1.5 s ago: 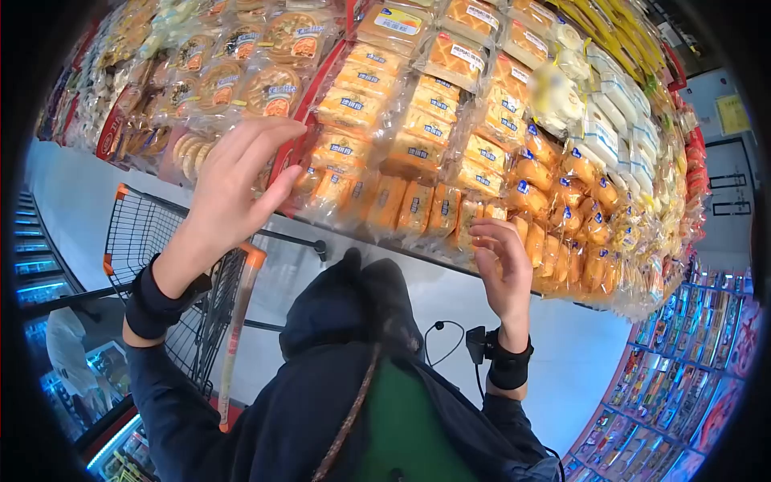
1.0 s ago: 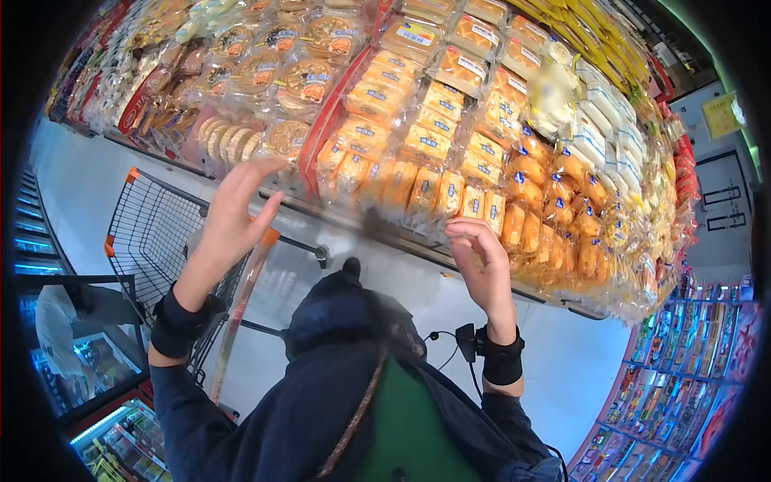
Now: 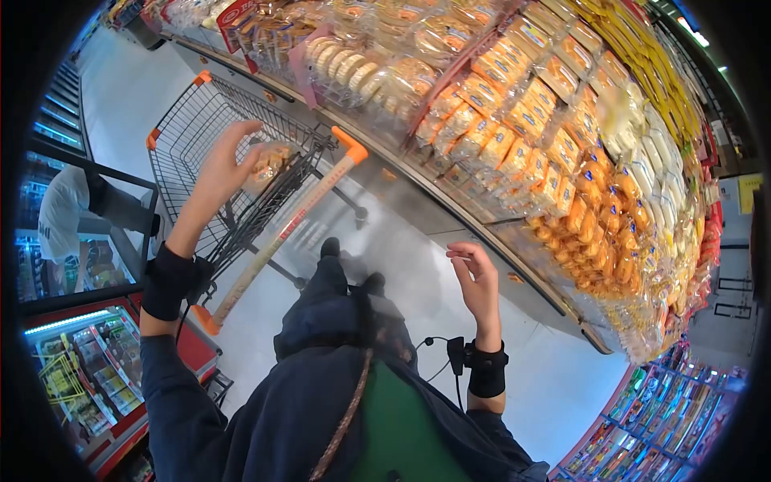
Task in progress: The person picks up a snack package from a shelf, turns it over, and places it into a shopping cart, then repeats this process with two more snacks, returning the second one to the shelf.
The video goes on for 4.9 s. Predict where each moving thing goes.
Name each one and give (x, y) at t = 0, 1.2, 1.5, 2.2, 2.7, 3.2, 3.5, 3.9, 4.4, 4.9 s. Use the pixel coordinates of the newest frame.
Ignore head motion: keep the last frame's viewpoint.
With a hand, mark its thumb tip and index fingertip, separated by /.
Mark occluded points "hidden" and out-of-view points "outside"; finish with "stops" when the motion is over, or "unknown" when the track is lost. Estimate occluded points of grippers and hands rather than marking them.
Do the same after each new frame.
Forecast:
wrapped yellow sachima cake with blue label: hidden hidden hidden hidden (270, 153) (254, 116) (362, 220) (486, 304) (564, 273) (588, 195)
left hand: (258, 148)/(258, 126) (271, 159)/(270, 155) (282, 156)/(280, 147) (287, 154)/(287, 149) (283, 157)/(281, 148) (260, 139)/(256, 110) (332, 230)/(365, 196) (456, 271)/(511, 274) (514, 280)/(548, 235) (548, 201)/(577, 171)
right hand: (454, 258)/(452, 247) (253, 123)/(252, 122) (254, 130)/(252, 128) (258, 124)/(255, 119) (273, 132)/(267, 126) (336, 161)/(327, 152) (413, 194)/(383, 192) (506, 302)/(501, 236) (542, 287)/(575, 252) (573, 223)/(589, 197)

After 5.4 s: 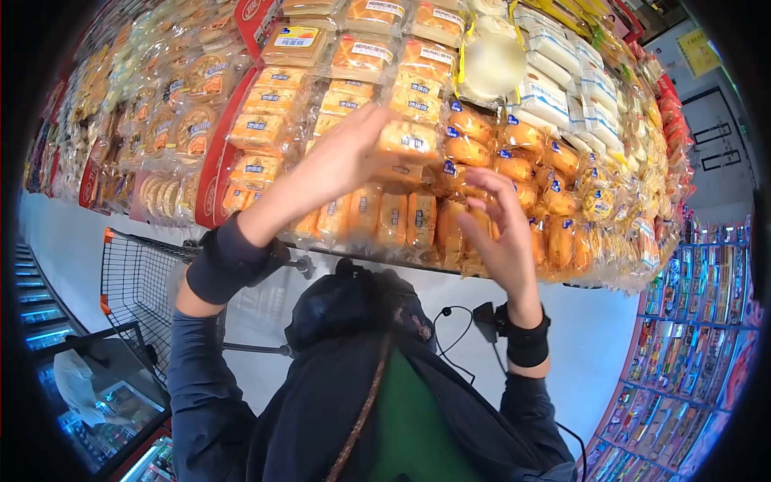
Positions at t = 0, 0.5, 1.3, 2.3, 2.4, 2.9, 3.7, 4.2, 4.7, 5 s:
wrapped yellow sachima cake with blue label: (254, 169) (254, 169) (254, 169) (283, 201) (329, 213) (377, 237) (384, 232) (391, 224) (433, 211) (417, 175)
left hand: (389, 160)/(398, 120) (393, 150)/(395, 124) (393, 150)/(392, 107) (265, 219)/(274, 171) (303, 236)/(316, 187) (341, 257)/(364, 202) (335, 250)/(346, 197) (366, 241)/(381, 198) (376, 198)/(376, 161) (364, 177)/(371, 148)
right hand: (460, 215)/(472, 175) (445, 146)/(443, 108) (425, 147)/(423, 104) (435, 217)/(442, 167) (407, 245)/(410, 181) (416, 256)/(409, 208) (418, 255)/(415, 210) (415, 250)/(421, 202) (443, 242)/(455, 203) (429, 198)/(439, 162)

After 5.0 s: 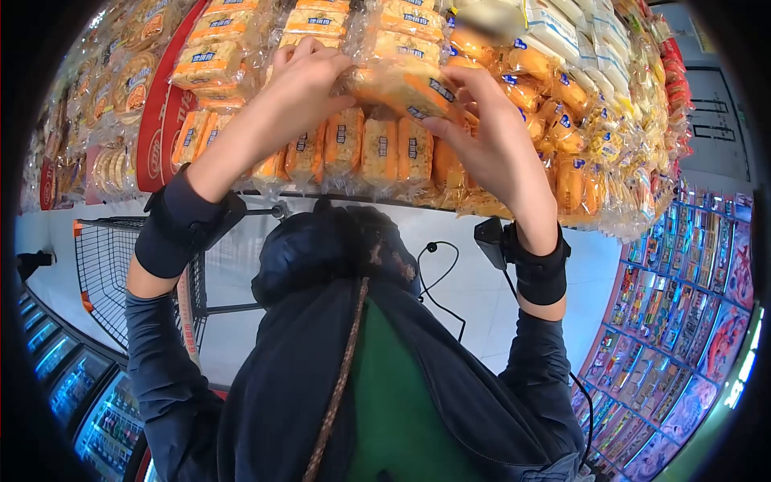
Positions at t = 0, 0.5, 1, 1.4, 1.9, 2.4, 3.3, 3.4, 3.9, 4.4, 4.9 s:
wrapped yellow sachima cake with blue label: (416, 92) (393, 75) (394, 79) (399, 76) (398, 82) (398, 83) (388, 88) stops
left hand: (341, 101)/(349, 67) (341, 107)/(342, 79) (363, 99)/(381, 65) (364, 93)/(382, 63) (364, 96)/(385, 63) (367, 98)/(391, 64) (410, 55)/(374, 1) (410, 58)/(374, 4) (378, 113)/(401, 81) (368, 94)/(405, 72) (269, 119)/(240, 35)
right hand: (430, 122)/(442, 78) (416, 95)/(420, 68) (412, 95)/(414, 62) (423, 92)/(423, 64) (435, 57)/(456, 33) (426, 45)/(441, 27) (421, 45)/(437, 20) (423, 44)/(438, 20) (458, 50)/(474, 19) (465, 76)/(475, 42) (516, 157)/(524, 103)

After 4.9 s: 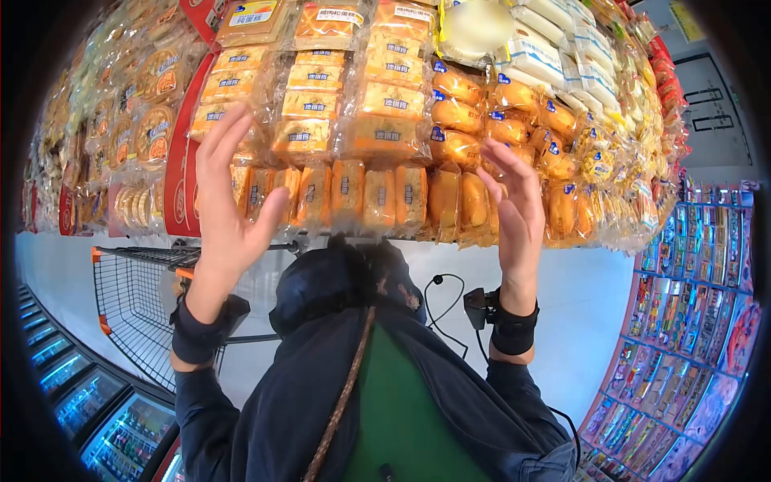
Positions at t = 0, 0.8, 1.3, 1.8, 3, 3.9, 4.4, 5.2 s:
left hand: (280, 183)/(249, 115) (299, 198)/(265, 143) (332, 266)/(290, 232) (300, 358)/(252, 351) (204, 419)/(182, 418) (135, 429)/(124, 425) (144, 425)/(133, 419) (157, 423)/(144, 414)
right hand: (494, 199)/(500, 147) (537, 197)/(525, 150) (539, 227)/(515, 187) (474, 291)/(440, 266) (209, 359)/(195, 350) (150, 336)/(152, 330) (185, 305)/(188, 298) (197, 298)/(194, 289)

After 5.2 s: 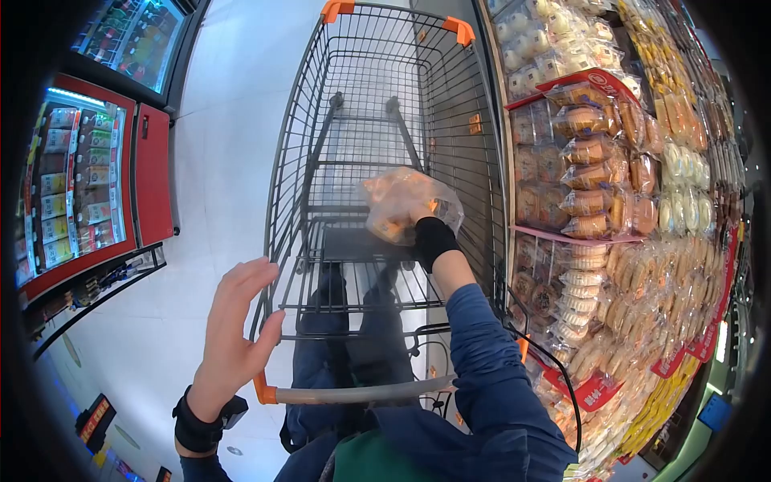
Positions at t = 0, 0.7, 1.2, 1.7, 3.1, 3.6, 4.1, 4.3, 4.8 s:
wrapped yellow sachima cake with blue label: hidden (494, 331) (549, 443) (530, 471) (603, 444) (610, 399) (606, 393) (606, 392) (603, 398)
left hand: (269, 316)/(273, 272) (415, 423)/(448, 404) (518, 481)/outside outside (558, 455)/(582, 450) (565, 443)/(584, 440) (563, 442)/(582, 439) (563, 444)/(583, 441) (563, 438)/(581, 432)
right hand: (396, 218)/(401, 206) (478, 380)/(523, 326) (542, 481)/(581, 443) outside/(556, 478) (597, 460)/(614, 456) (607, 415)/(623, 404) (606, 406)/(620, 402) (605, 405)/(619, 401) (610, 465)/(617, 464)

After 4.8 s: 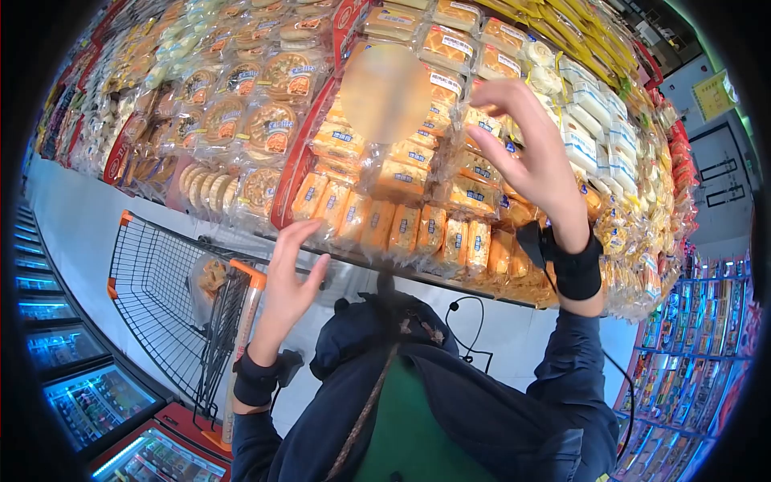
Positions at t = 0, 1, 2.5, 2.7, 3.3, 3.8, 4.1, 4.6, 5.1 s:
wrapped yellow sachima cake with blue label: hidden hidden hidden hidden hidden hidden (210, 277) (184, 286) (333, 447)
left hand: (322, 258)/(317, 226) (309, 316)/(304, 290) (176, 345)/(169, 332) (188, 303)/(185, 295) (215, 266)/(218, 267) (226, 264)/(223, 267) (218, 266)/(212, 267) (187, 297)/(175, 284) (313, 458)/(303, 444)
right hand: (471, 133)/(479, 108) (383, 325)/(379, 311) (261, 350)/(254, 345) (220, 335)/(213, 330) (213, 313)/(203, 307) (220, 319)/(212, 314) (224, 327)/(216, 323) (275, 370)/(262, 365) (365, 457)/(359, 427)

